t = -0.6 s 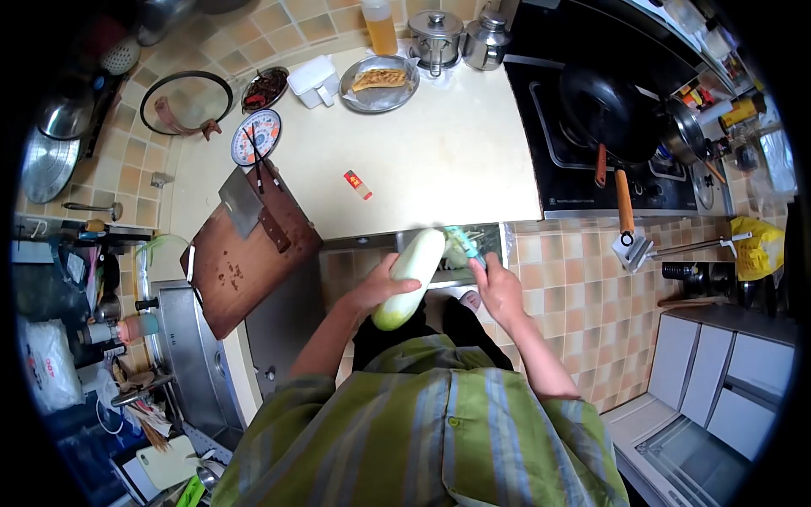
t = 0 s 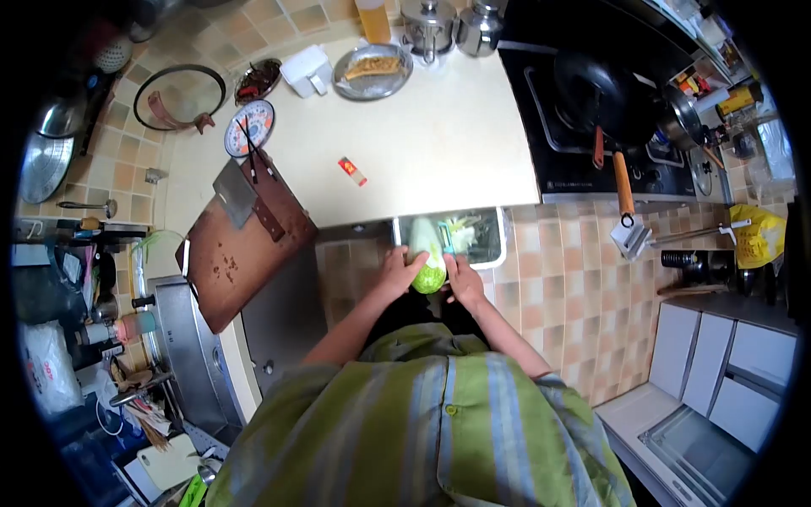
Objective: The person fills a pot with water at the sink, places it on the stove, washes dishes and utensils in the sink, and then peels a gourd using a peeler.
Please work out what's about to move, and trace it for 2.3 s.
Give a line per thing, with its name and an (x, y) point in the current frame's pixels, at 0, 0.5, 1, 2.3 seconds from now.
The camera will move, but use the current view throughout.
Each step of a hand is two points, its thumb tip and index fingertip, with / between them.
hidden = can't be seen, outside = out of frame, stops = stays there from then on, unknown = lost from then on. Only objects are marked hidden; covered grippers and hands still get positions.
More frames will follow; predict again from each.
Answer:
pale green gourd: (427, 255) (427, 262) (448, 232) (415, 283)
teal vegetable peeler: (449, 247) (449, 268) (491, 213) (439, 286)
left hand: (424, 256)/(407, 247) (415, 253)/(413, 252) (416, 267)/(421, 225) (395, 228)/(433, 248)
right hand: (448, 258)/(452, 264) (445, 267)/(443, 275) (472, 226)/(469, 226) (444, 298)/(458, 293)

